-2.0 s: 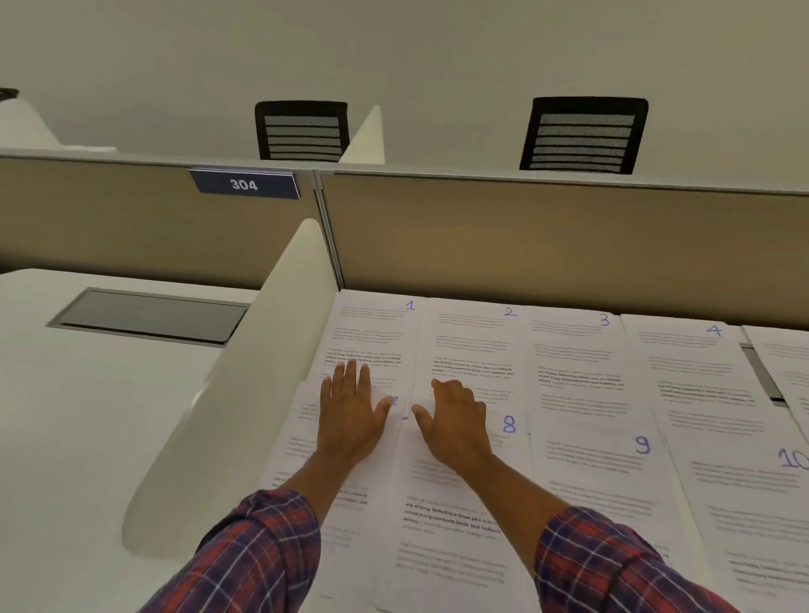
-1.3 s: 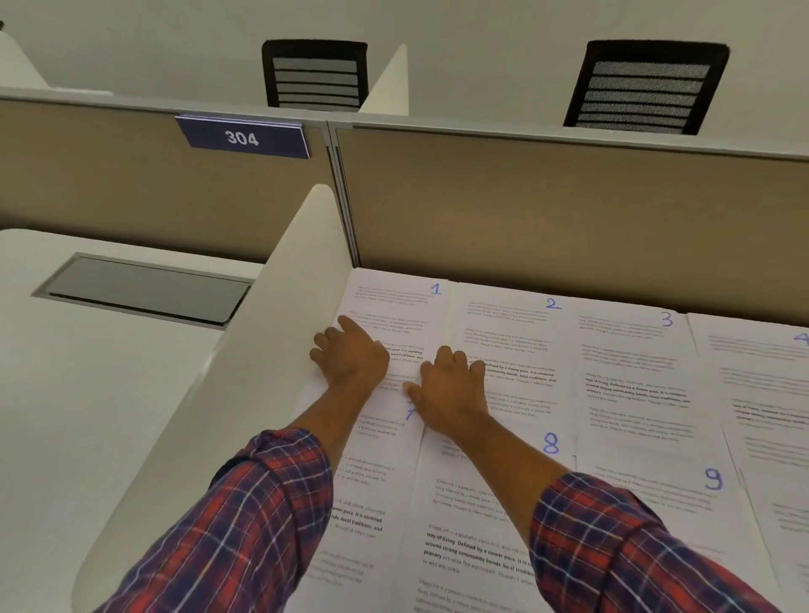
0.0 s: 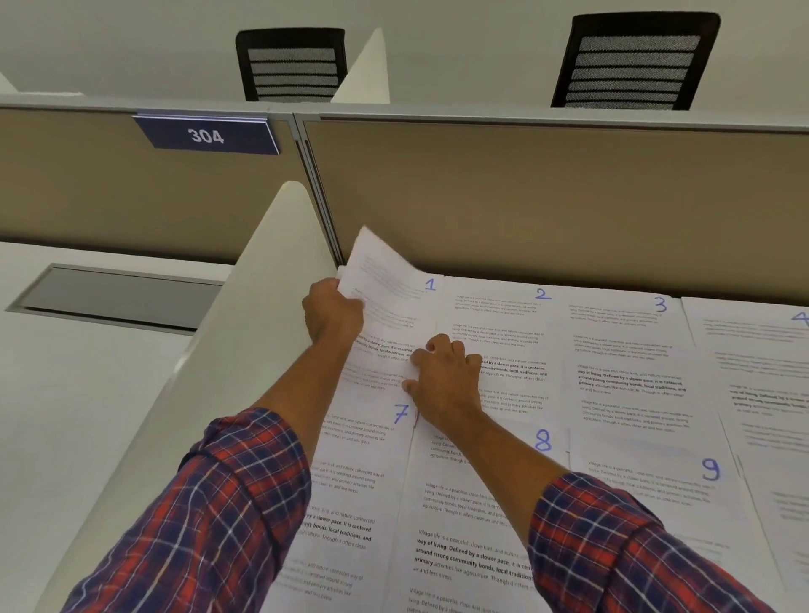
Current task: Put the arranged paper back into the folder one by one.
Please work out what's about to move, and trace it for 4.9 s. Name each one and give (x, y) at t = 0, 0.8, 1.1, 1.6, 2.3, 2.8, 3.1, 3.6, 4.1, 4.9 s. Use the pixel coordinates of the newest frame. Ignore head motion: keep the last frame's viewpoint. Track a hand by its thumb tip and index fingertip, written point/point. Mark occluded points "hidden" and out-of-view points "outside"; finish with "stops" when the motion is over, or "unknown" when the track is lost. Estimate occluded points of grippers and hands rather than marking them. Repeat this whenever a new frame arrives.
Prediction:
printed sheet numbered 1: (383, 316) (528, 311) (684, 453) outside hidden hidden hidden hidden hidden hidden
left hand: (355, 300)/(350, 293) (455, 297)/(458, 273) (589, 441)/(585, 406) outside outside unknown
right hand: (402, 375)/(415, 351) (585, 379)/(587, 352) (792, 539)/(773, 517) outside unknown

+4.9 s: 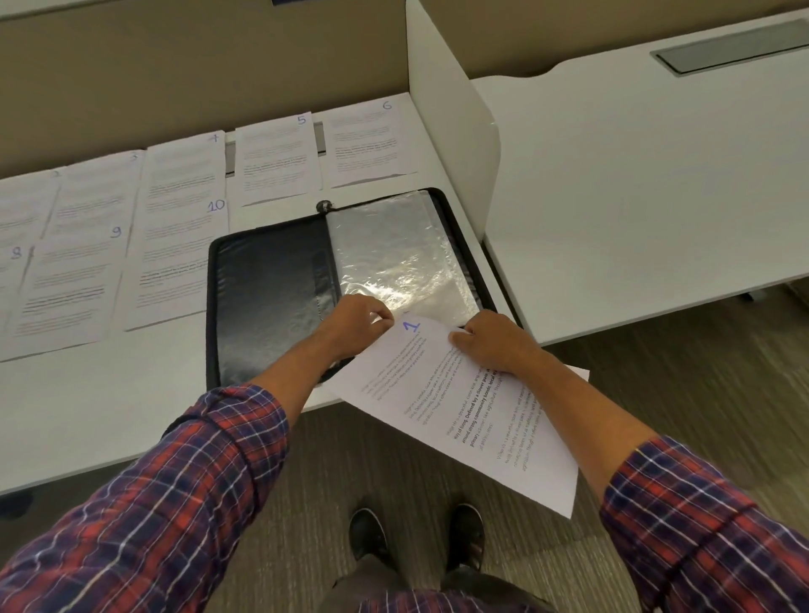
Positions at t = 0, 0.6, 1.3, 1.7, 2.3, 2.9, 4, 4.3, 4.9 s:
printed sheet numbered 1: (465, 404) (464, 393) (453, 383) (439, 382) (429, 377) (421, 382) stops
left hand: (391, 322)/(391, 321) (400, 333)/(391, 332) (394, 323)/(388, 324) (387, 322)/(377, 323) (394, 338)/(393, 308) (363, 339)/(356, 319) (382, 334)/(382, 325) (390, 324)/(388, 318) (398, 325)/(396, 324)
right hand: (454, 332)/(470, 351) (472, 312)/(480, 331) (402, 379)/(397, 337) (389, 356)/(393, 314) (385, 347)/(399, 302) (387, 357)/(392, 311) (394, 351)/(410, 306) (391, 354)/(404, 309) (401, 344)/(423, 301)

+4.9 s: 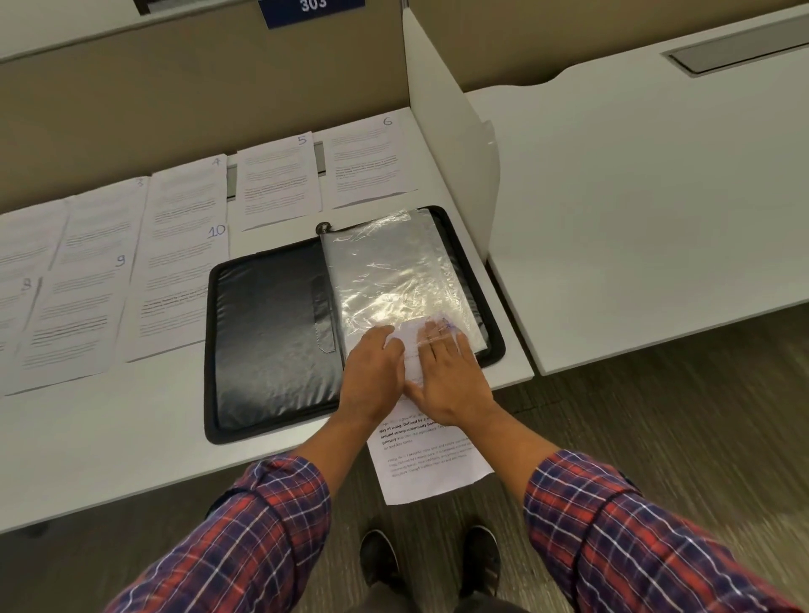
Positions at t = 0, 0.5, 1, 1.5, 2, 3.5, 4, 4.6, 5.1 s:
printed sheet numbered 1: (423, 409) (423, 401) (431, 406) (433, 420) (420, 396) (388, 313) (387, 293) (387, 285) (387, 285)
left hand: (398, 355)/(396, 354) (403, 353)/(403, 346) (413, 353)/(416, 325) (429, 346)/(427, 320) (429, 334)/(430, 326) (401, 348)/(397, 357) (399, 345)/(400, 358) (367, 357)/(360, 328) (377, 371)/(373, 343)
right hand: (400, 377)/(424, 328) (466, 384)/(489, 368) (487, 435)/(493, 430) (469, 475)/(476, 457) (463, 433)/(462, 418) (403, 356)/(407, 352) (411, 358)/(400, 361) (450, 342)/(446, 341) (460, 328)/(459, 331)

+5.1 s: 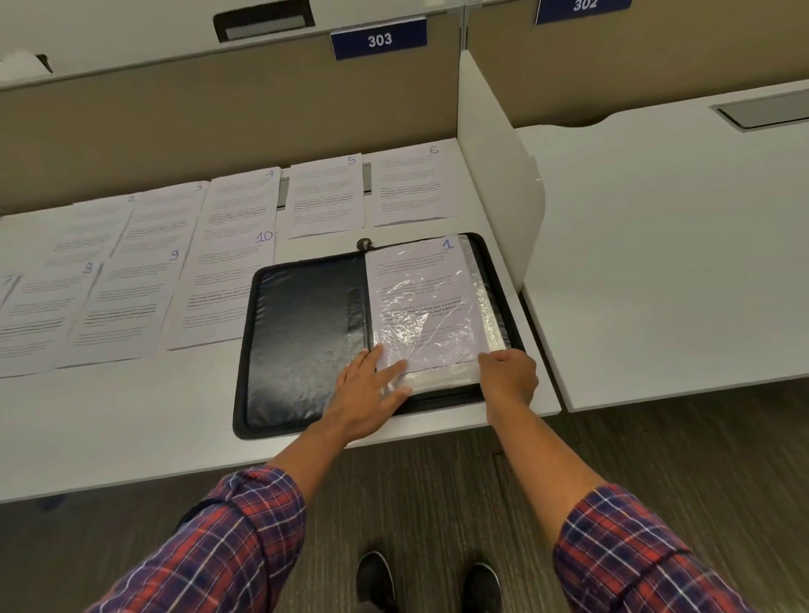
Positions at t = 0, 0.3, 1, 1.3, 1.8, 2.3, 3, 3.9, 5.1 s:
printed sheet numbered 1: (425, 303) (425, 303) (377, 300) (331, 305) (310, 326) (303, 327) (274, 319) stops
clear plastic folder sleeve: (432, 311) (431, 311) (372, 310) (326, 314) (303, 334) (298, 339) (271, 329) stops
left hand: (405, 387)/(403, 359) (408, 382)/(406, 361) (351, 302)/(354, 315) (301, 332)/(294, 338) (260, 375)/(261, 378) (255, 414)/(250, 399) (215, 388)/(197, 362) (18, 352)/(3, 328) (51, 240)/(43, 231)
right hand: (490, 354)/(489, 357) (484, 349)/(488, 355) (384, 339)/(394, 326) (392, 364)/(417, 355) (391, 372)/(418, 353) (389, 372)/(420, 355) (274, 372)/(300, 326) (39, 345)/(72, 306) (19, 264)/(64, 241)

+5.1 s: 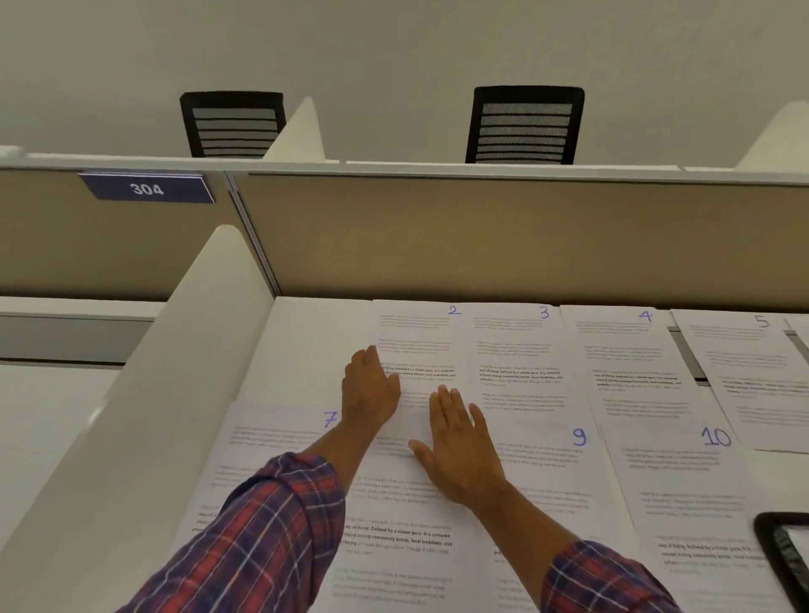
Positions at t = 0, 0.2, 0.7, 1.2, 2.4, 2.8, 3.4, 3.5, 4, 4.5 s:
printed sheet numbered 2: (418, 356) (417, 356) (418, 354) (414, 310) (571, 458) outside outside outside outside outside
left hand: (397, 372)/(376, 352) (391, 363)/(366, 355) (391, 348)/(372, 346) (379, 300)/(381, 302) (540, 489)/(531, 463) outside outside outside outside outside
right hand: (414, 437)/(437, 389) (411, 450)/(429, 401) (411, 451)/(429, 406) (412, 456)/(428, 417) (659, 605)/(654, 572) outside outside outside outside outside

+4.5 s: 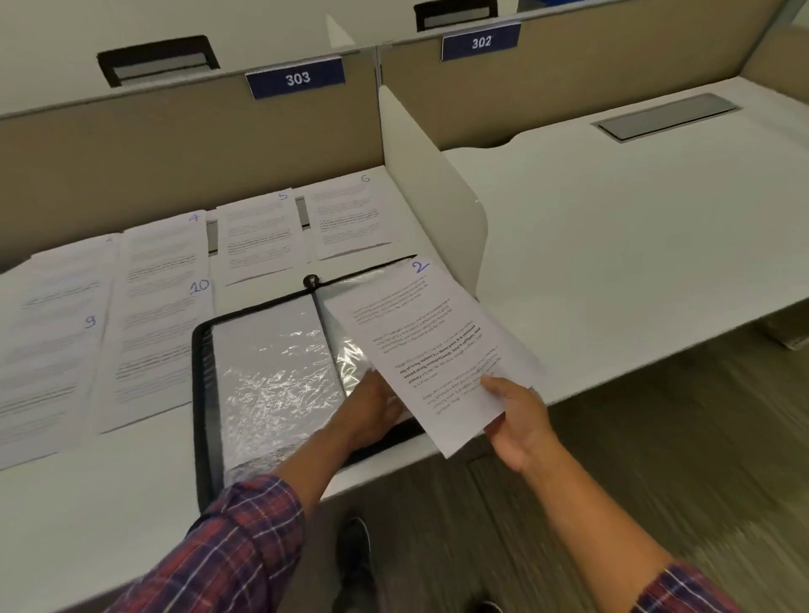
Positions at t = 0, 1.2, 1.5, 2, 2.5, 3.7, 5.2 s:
printed sheet numbered 2: (430, 350) (484, 464) (497, 469) (505, 495) (500, 472) (476, 470) (437, 449)
clear plastic folder sleeve: (351, 348) (386, 322) (384, 324) (386, 323) (385, 320) (388, 327) (389, 325)
left hand: (415, 401)/(429, 370) (390, 384)/(394, 379) (397, 381)/(397, 384) (408, 389)/(408, 391) (414, 392)/(414, 395) (400, 401)/(400, 395) (418, 399)/(412, 374)
right hand: (480, 385)/(481, 371) (558, 453)/(546, 440) (562, 456)/(552, 439) (570, 475)/(561, 465) (563, 474)/(553, 467) (416, 464)/(403, 420) (451, 413)/(451, 394)

